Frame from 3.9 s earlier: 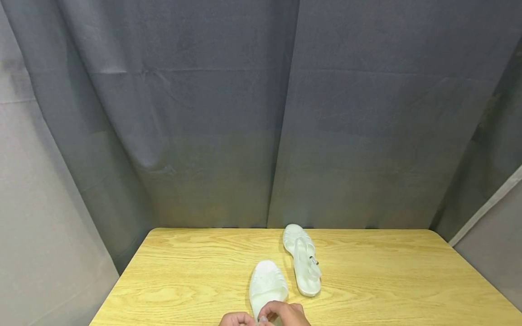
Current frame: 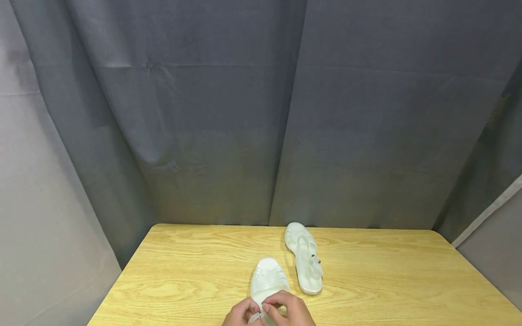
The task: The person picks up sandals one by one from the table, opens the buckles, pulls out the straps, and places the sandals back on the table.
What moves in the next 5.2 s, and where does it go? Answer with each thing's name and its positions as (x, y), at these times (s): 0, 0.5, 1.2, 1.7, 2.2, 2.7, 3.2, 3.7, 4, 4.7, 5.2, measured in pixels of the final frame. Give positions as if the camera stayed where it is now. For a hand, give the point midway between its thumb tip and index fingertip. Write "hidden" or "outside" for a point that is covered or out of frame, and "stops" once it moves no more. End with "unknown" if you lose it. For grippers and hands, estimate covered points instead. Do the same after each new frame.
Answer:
right hand: (270, 302) (270, 304) (269, 309) (268, 310) (267, 312) (267, 312) (269, 313) (271, 312) (272, 313) (274, 311) (276, 307)

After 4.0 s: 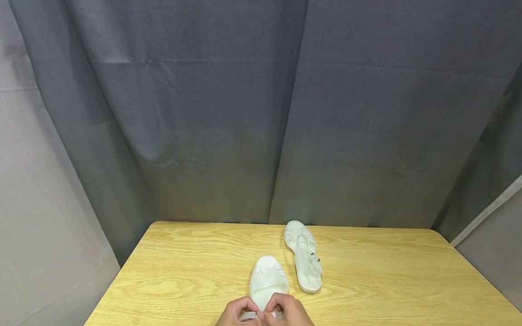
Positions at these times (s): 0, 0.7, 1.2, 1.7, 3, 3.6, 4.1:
left hand: (269, 313) (268, 312) (267, 311) (266, 311) (267, 311) (266, 317) (256, 307)
right hand: (271, 311) (273, 309) (275, 305) (281, 298) (297, 288) unknown

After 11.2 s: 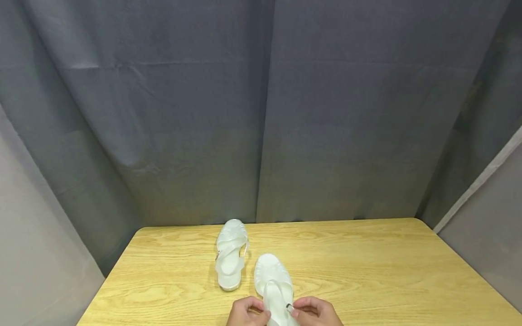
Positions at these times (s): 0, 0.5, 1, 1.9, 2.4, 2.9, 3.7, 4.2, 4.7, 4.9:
left hand: (277, 308) (279, 291) (297, 301) (299, 307) stops
right hand: (298, 304) (303, 311) (304, 315) (305, 314) (303, 314) (301, 312) (305, 313) (303, 309) (300, 306) (297, 306)

